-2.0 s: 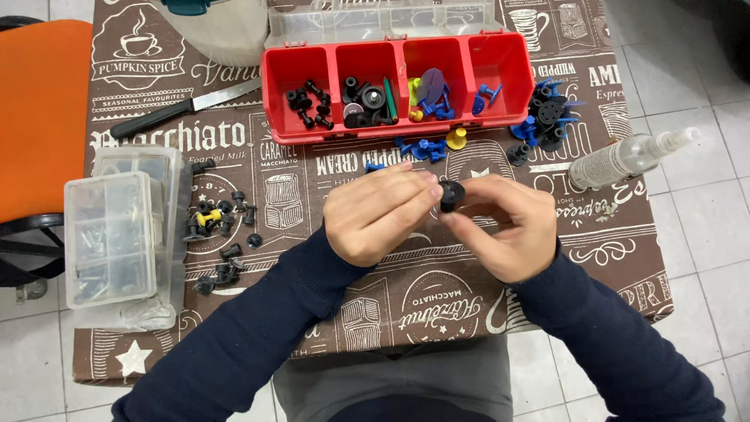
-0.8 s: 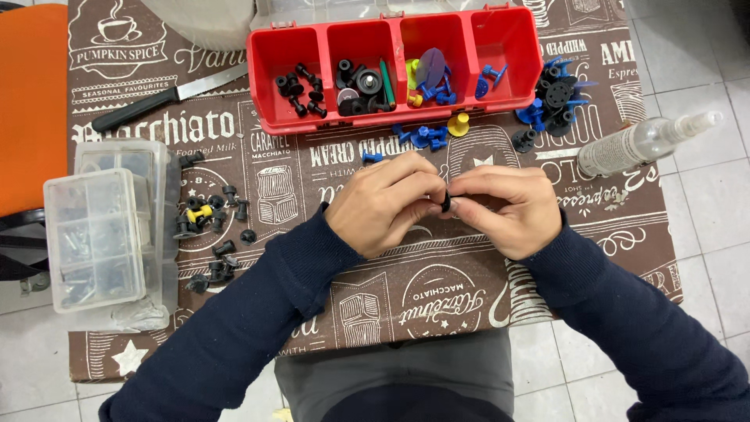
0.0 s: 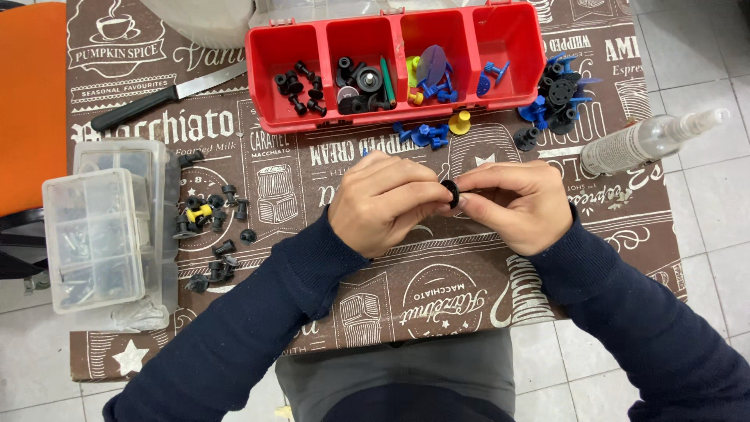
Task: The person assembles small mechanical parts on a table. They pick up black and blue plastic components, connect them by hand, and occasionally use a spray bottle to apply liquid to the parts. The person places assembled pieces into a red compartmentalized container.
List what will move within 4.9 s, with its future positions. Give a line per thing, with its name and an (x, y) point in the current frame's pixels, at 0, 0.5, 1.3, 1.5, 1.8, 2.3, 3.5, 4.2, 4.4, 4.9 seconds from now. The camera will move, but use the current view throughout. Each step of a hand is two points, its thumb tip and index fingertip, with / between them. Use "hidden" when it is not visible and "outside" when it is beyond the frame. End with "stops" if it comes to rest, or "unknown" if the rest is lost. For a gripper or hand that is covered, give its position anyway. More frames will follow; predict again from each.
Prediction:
black round plastic tab: (450, 193) (447, 209) (452, 196) (451, 207) (451, 213) (458, 208) (450, 214) (461, 196) (460, 198) (450, 207)
left hand: (450, 200)/(448, 197) (448, 211)/(442, 206) (452, 202)/(451, 201) (451, 210)/(448, 205) (453, 215)/(449, 210) (457, 213)/(457, 208) (452, 217)/(442, 210) (457, 210)/(460, 196) (456, 208)/(465, 190) (450, 214)/(446, 207)
right hand: (458, 196)/(454, 191) (448, 213)/(446, 210) (458, 204)/(454, 199) (452, 215)/(449, 207) (455, 216)/(450, 205) (459, 215)/(454, 203) (454, 216)/(448, 205) (468, 200)/(462, 189) (468, 200)/(460, 191) (455, 211)/(448, 201)

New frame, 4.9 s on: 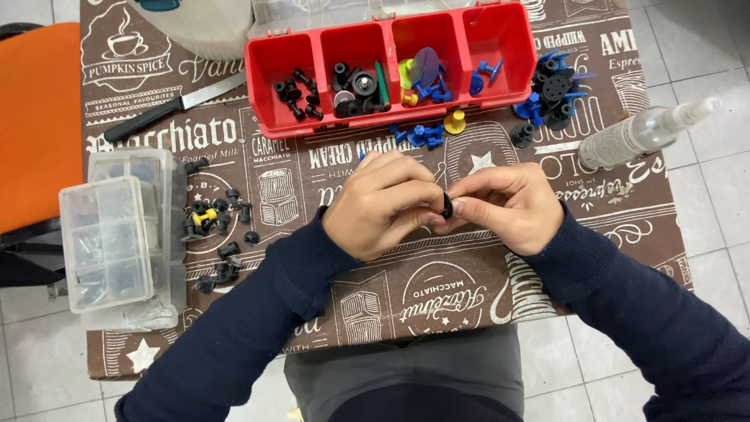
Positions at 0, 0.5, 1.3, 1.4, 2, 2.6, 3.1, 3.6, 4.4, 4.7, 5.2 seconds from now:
black round plastic tab: (446, 206) (450, 213) (453, 193) (455, 191) (451, 179) (456, 181) (464, 190) (443, 178) (447, 188) (452, 187) (445, 184)
left hand: (445, 212)/(441, 206) (448, 216)/(444, 213) (449, 202)/(444, 206) (452, 200)/(447, 201) (451, 189)/(450, 184) (460, 197)/(456, 197) (441, 190)/(446, 149) (438, 190)/(445, 159) (452, 202)/(461, 168) (457, 200)/(466, 164) (445, 195)/(461, 160)
right hand: (452, 210)/(445, 200) (447, 216)/(443, 206) (460, 195)/(459, 190) (465, 193)/(462, 187) (461, 179)/(460, 173) (463, 181)/(460, 172) (465, 190)/(465, 176) (476, 177)/(487, 165) (461, 194)/(461, 192) (470, 196)/(470, 196) (466, 183)/(462, 188)

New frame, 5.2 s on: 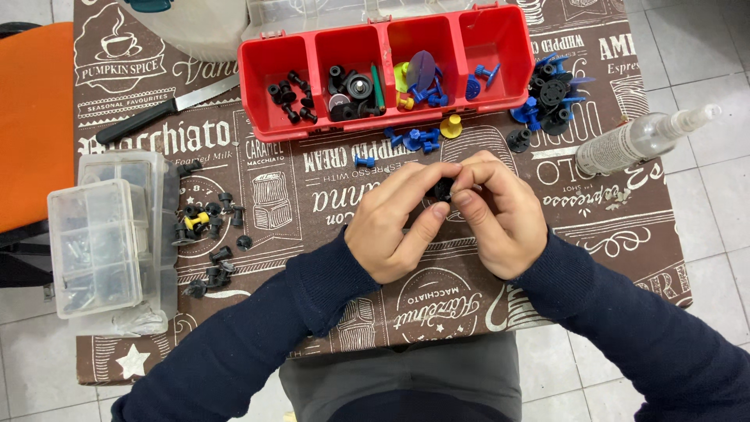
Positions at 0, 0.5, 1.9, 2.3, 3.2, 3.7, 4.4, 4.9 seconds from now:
black round plastic tab: (442, 189) (439, 187) (447, 210) (446, 211) (446, 205) (452, 212) (445, 219) (444, 224)
left hand: (441, 201)/(457, 165) (435, 196)/(452, 157) (440, 215)/(456, 196) (443, 220)/(457, 203) (436, 211)/(460, 175) (444, 216)/(465, 198) (444, 220)/(455, 203) (429, 220)/(453, 184)
right hand: (463, 188)/(459, 193) (456, 189)/(459, 182) (447, 214)/(456, 208) (449, 215)/(455, 209) (574, 242)/(571, 241) (620, 273)/(617, 266) (637, 214)/(646, 201) (430, 231)/(440, 209)

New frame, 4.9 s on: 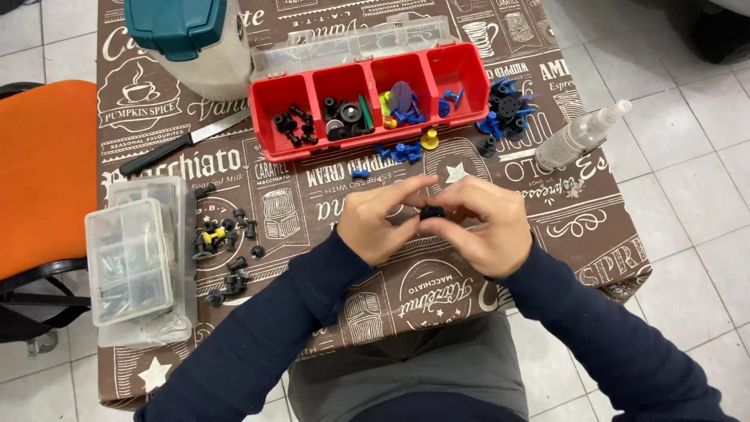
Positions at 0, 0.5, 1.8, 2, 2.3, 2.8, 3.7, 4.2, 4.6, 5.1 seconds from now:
black round plastic tab: (431, 213) (432, 216) (434, 204) (461, 146) (445, 81) stops
black round plastic tab: (486, 148) (486, 148) (486, 148) (486, 148) (486, 148) (485, 149) (450, 204) (448, 203) (445, 207) (446, 221)
left hand: (418, 216)/(435, 180) (424, 213)/(434, 177) (426, 209)/(435, 177) (411, 199)/(422, 165) (418, 204)/(421, 187) (420, 208)/(423, 202) (447, 210)/(451, 183) (446, 210)/(447, 187) (447, 215)/(446, 205) (448, 224)/(453, 215)
right hand: (421, 220)/(427, 200) (434, 220)/(439, 203) (433, 217)/(437, 211) (462, 157)/(464, 145) (451, 87)/(455, 74) (490, 158)/(487, 140) (457, 208)/(444, 201) (452, 217)/(441, 205) (454, 224)/(445, 220) (448, 227)/(444, 234)

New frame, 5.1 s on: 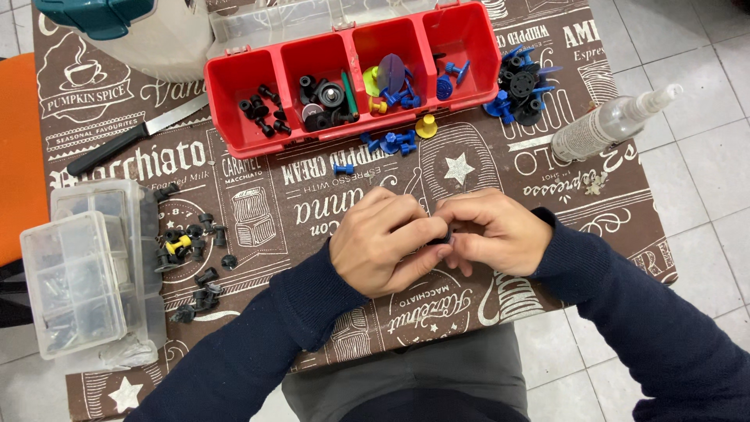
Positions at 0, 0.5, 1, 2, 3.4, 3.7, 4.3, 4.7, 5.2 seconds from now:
black round plastic tab: (442, 237) (457, 233) (451, 240) (442, 239) (434, 218) (437, 232) (480, 112) (451, 55) (451, 55)
left hand: (444, 246)/(450, 232) (437, 240)/(411, 246) (436, 235)/(447, 229) (436, 229)/(435, 229) (421, 211)/(432, 209) (430, 226)/(436, 228) (413, 199)/(418, 183) (431, 226)/(435, 220) (434, 236)/(441, 233)
right hand: (445, 240)/(441, 247) (459, 232)/(446, 248) (457, 238)/(451, 256) (445, 232)/(439, 237) (452, 227)/(447, 210) (453, 229)/(452, 221) (493, 117)/(502, 101) (533, 89)/(532, 81) (496, 128)/(503, 105)

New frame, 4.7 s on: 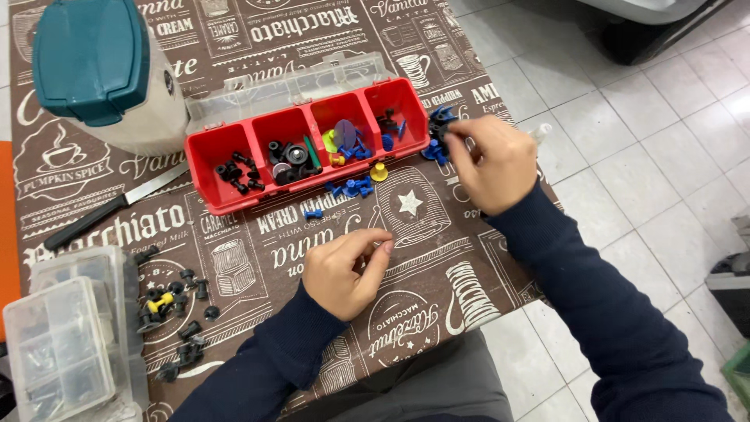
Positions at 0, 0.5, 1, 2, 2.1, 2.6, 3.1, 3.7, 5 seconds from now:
small blue plastic tab: (435, 151) (429, 155) (405, 216) (396, 245) (393, 242) (395, 246) (397, 245) (392, 242) (403, 252)
clear spray bottle: (538, 136) (538, 136) (538, 136) (508, 158) (499, 172) (427, 261) (429, 261) (473, 154) (467, 155)
left hand: (390, 243)/(393, 238) (394, 252)/(399, 249) (391, 239)/(389, 219) (396, 253)/(401, 229) (393, 247)/(400, 228) (391, 247)/(396, 232) (391, 249)/(398, 233) (386, 245)/(398, 232) (394, 255)/(403, 256)
right hand: (449, 132)/(447, 127) (432, 165)/(434, 147) (408, 219)/(411, 204) (483, 158)/(526, 112) (471, 176)/(503, 128) (408, 277)/(402, 234) (411, 274)/(404, 234) (455, 164)/(516, 102) (396, 252)/(406, 256)

